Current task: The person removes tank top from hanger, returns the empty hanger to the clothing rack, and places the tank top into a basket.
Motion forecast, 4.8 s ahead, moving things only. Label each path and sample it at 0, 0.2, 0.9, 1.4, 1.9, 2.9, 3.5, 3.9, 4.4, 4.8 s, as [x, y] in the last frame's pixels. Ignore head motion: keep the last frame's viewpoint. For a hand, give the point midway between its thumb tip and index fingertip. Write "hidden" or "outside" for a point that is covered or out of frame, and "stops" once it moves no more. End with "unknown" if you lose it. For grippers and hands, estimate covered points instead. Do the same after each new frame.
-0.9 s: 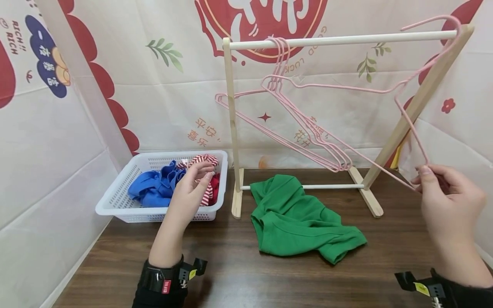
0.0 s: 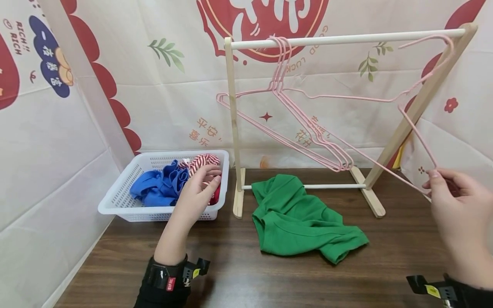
pink plastic hanger: [376, 122] [360, 122] [332, 111] [316, 105] [306, 104] [290, 113] stops
left hand: [228, 172] [231, 173] [232, 173] [234, 174] [236, 174] [237, 174] [237, 175] [237, 173] [238, 170] [247, 175]
right hand: [437, 171] [428, 166] [394, 146] [377, 138] [364, 134] [345, 134] [344, 134] [345, 134] [336, 146] [322, 167]

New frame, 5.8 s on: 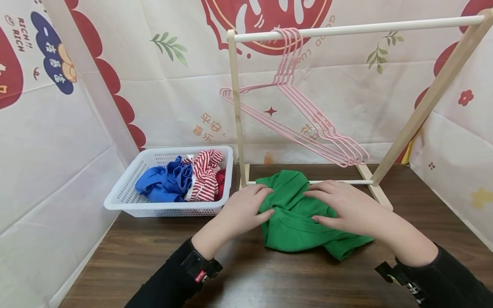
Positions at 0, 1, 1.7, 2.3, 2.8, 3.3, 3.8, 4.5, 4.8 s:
green tank top: [304, 216] [304, 216] [305, 218] [285, 203] [281, 201] [282, 203] [282, 203] [283, 207] [281, 209]
left hand: [282, 201] [295, 223] [282, 216] [270, 181] [277, 180] [290, 193] [290, 202] [283, 202] [280, 197]
right hand: [316, 207] [318, 211] [323, 207] [327, 202] [323, 202] [322, 198] [321, 199] stops

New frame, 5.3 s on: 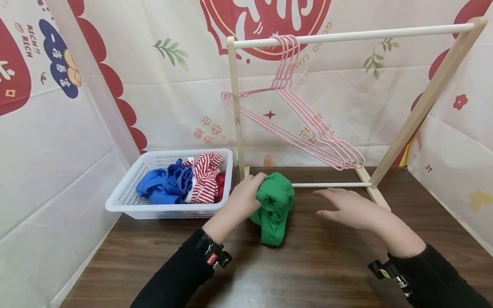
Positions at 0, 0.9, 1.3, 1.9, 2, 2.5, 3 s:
green tank top: [273, 204] [237, 167] [218, 161] [186, 157] [179, 157] [163, 157] [164, 168]
left hand: [272, 189] [227, 159] [207, 153] [173, 150] [166, 150] [149, 150] [149, 159]
right hand: [323, 202] [320, 202] [317, 198] [304, 194] [302, 194] [298, 194] [297, 195]

